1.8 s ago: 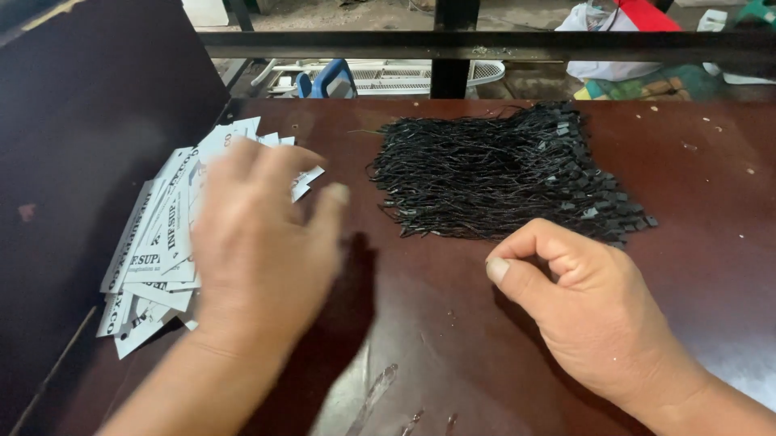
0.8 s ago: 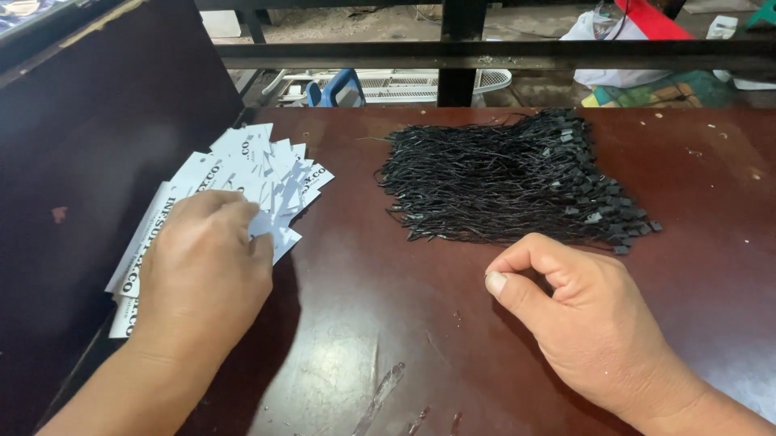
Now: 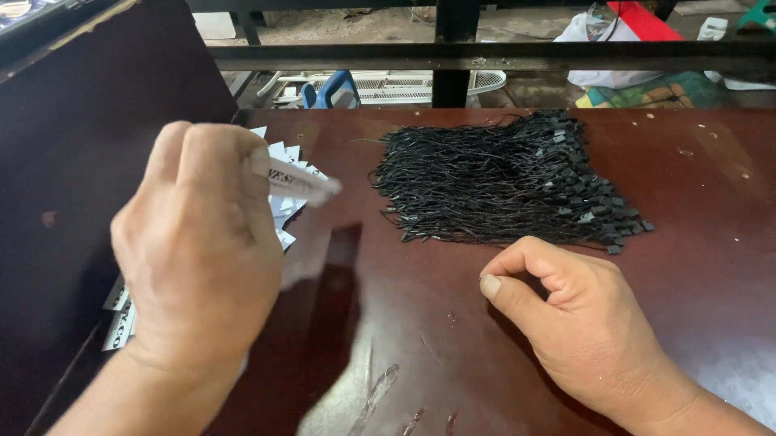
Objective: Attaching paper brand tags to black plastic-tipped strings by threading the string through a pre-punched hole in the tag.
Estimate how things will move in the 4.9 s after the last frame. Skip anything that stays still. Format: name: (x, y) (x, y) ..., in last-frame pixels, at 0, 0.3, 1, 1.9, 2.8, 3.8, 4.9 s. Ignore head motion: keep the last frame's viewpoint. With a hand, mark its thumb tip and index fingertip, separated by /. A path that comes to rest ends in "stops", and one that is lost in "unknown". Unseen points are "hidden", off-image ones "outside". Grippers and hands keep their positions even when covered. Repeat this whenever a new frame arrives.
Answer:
white paper brand tag: (286, 180) (376, 277) (485, 264) (492, 328) (504, 333) (551, 343) (517, 365)
black plastic-tipped string: hidden (533, 266) hidden (508, 259) hidden hidden hidden
left hand: (246, 163)/(245, 156) (326, 230)/(352, 212) (448, 247)/(418, 213) (507, 277)/(527, 273) (493, 275)/(509, 271) (498, 280)/(498, 295) (511, 286)/(498, 290)
right hand: (490, 281)/(489, 296) (508, 275)/(502, 285) (524, 258)/(521, 270) (515, 268)/(512, 272) (509, 272)/(506, 282) (518, 276)/(496, 285) (512, 283)/(504, 293)

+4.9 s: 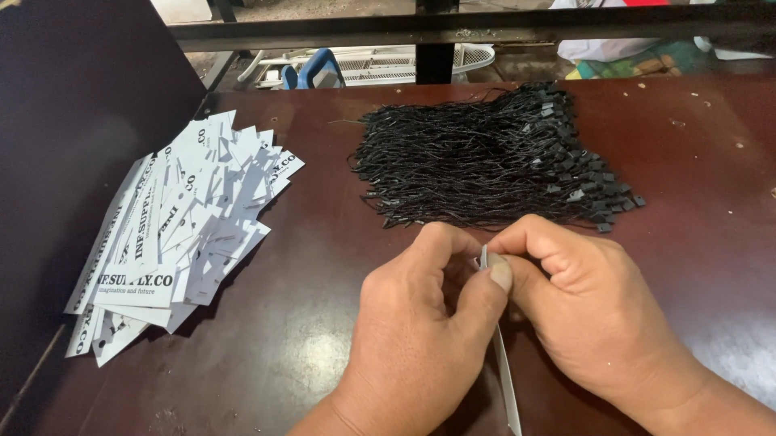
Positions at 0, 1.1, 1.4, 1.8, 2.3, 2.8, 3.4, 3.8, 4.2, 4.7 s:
white paper brand tag: (502, 351) (567, 285) (672, 256) (727, 297) (683, 248) (692, 137) (686, 129) stops
black plastic-tipped string: hidden (490, 224) (506, 217) (550, 264) (582, 276) (676, 263) (695, 233) stops
left hand: (495, 269)/(482, 273) (393, 233)/(401, 238) (380, 214)/(369, 224) (450, 248)/(448, 232) (525, 300)/(548, 286) (671, 384)/(685, 369) (328, 201)/(345, 190) (311, 218)/(324, 208) (254, 184)/(257, 179) (223, 196)/(195, 198)
right hand: (497, 265)/(489, 276) (567, 232)/(549, 244) (665, 199)/(658, 200) (682, 244)/(660, 233) (686, 243)/(681, 200) (690, 169)/(682, 159) (747, 132)/(734, 111) (722, 172)/(723, 138) (706, 180)/(711, 151) (705, 180)/(703, 146)

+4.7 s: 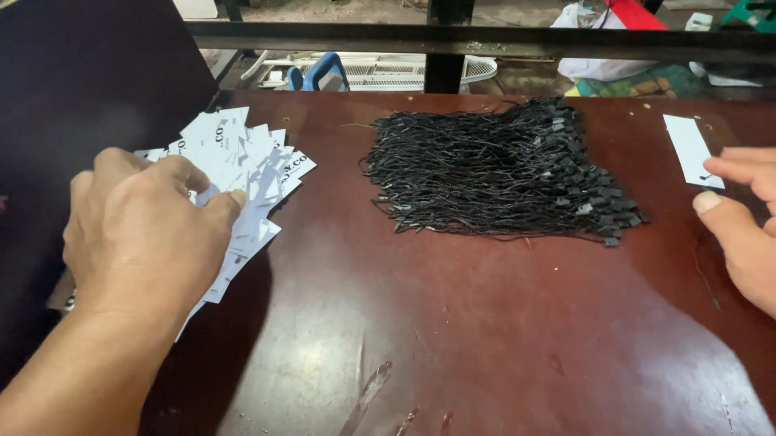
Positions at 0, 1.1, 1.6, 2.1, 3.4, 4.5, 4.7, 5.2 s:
black plastic-tipped string: hidden hidden (528, 237) (528, 237) (580, 277) (571, 265) (538, 260) (498, 254)
left hand: (237, 192)/(208, 194) (455, 269)/(455, 260) (452, 267)/(452, 262) (452, 270)/(446, 267) (545, 276)/(526, 304) (517, 271)/(502, 281) (456, 259)/(446, 270) (379, 247)/(390, 252)
right hand: (708, 199)/(707, 165) (667, 204)/(659, 183) (613, 262)/(590, 244) (603, 268)/(584, 230) (614, 275)/(618, 289) (629, 254)/(626, 243) (633, 248)/(628, 238) (621, 255)/(615, 256)

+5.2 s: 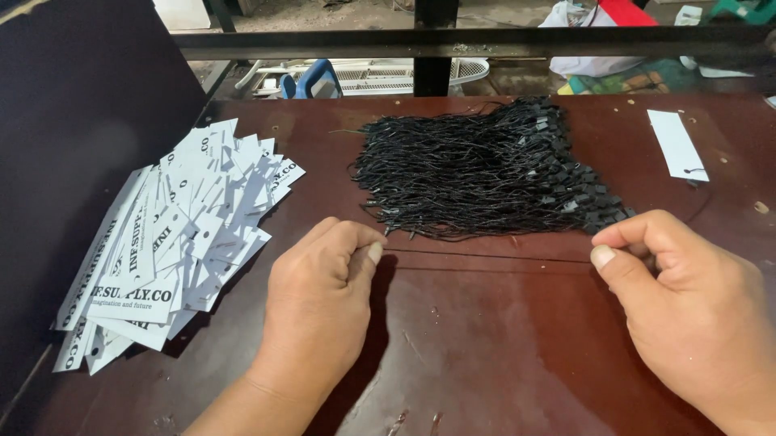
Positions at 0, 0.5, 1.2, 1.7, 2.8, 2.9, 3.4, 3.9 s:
black plastic-tipped string: (487, 256) (471, 273) (483, 273) (481, 274) (484, 270) (485, 270) (468, 286) (507, 272)
white paper brand tag: hidden hidden (125, 294) hidden (193, 145) (180, 118) (399, 252) (471, 293)
left hand: (369, 252)/(380, 257) (432, 279)/(438, 249) (356, 229)/(363, 209) (202, 227)/(174, 215) (171, 127)/(165, 113) (158, 92)/(149, 85) (394, 250)/(402, 232) (469, 273)/(475, 244)
right hand: (608, 252)/(603, 254) (479, 272)/(460, 244) (426, 278)/(429, 290) (432, 277)/(434, 288) (437, 274)/(439, 284) (436, 272)/(438, 285) (456, 252)/(455, 262) (506, 252)/(504, 262)

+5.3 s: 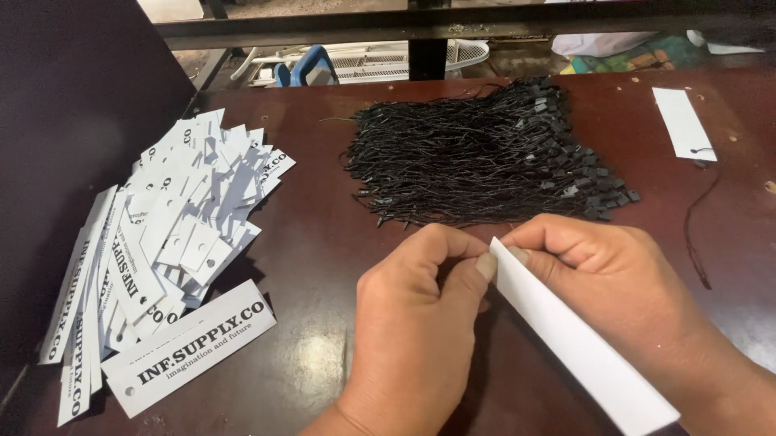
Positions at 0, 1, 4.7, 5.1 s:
black plastic-tipped string: hidden (596, 218) (732, 253) (702, 260)
white paper brand tag: (576, 339) (689, 248) outside (707, 132)
left hand: (483, 262)/(488, 274) (532, 291)/(537, 313) (671, 340)/(653, 328) (635, 315)/(641, 298)
right hand: (502, 255)/(488, 271) (671, 203)/(674, 171) outside/(771, 128) (755, 139)/(747, 111)

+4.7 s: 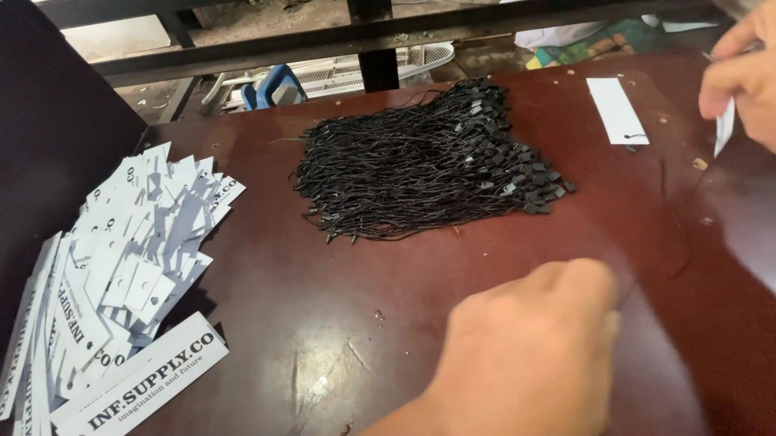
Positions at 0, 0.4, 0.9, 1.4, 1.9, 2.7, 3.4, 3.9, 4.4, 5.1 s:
black plastic-tipped string: (661, 230) (628, 240) (628, 240) hidden hidden hidden hidden hidden hidden hidden
white paper brand tag: (724, 126) (625, 118) stops
overlapping pair of white brand tags: (143, 381) (143, 381) (143, 381) (143, 381) (174, 353) (181, 329) (157, 377) stops
left hand: (599, 320)/(586, 310) (557, 300)/(564, 282) (252, 256)/(263, 247) (84, 281)/(88, 270) (193, 372)/(162, 341) (192, 331)/(179, 347) (411, 267)/(389, 280) (442, 260)/(428, 279) (440, 262)/(432, 273) (441, 259)/(420, 285)
right hand: (742, 103)/(706, 105) (688, 117)/(680, 91) unknown

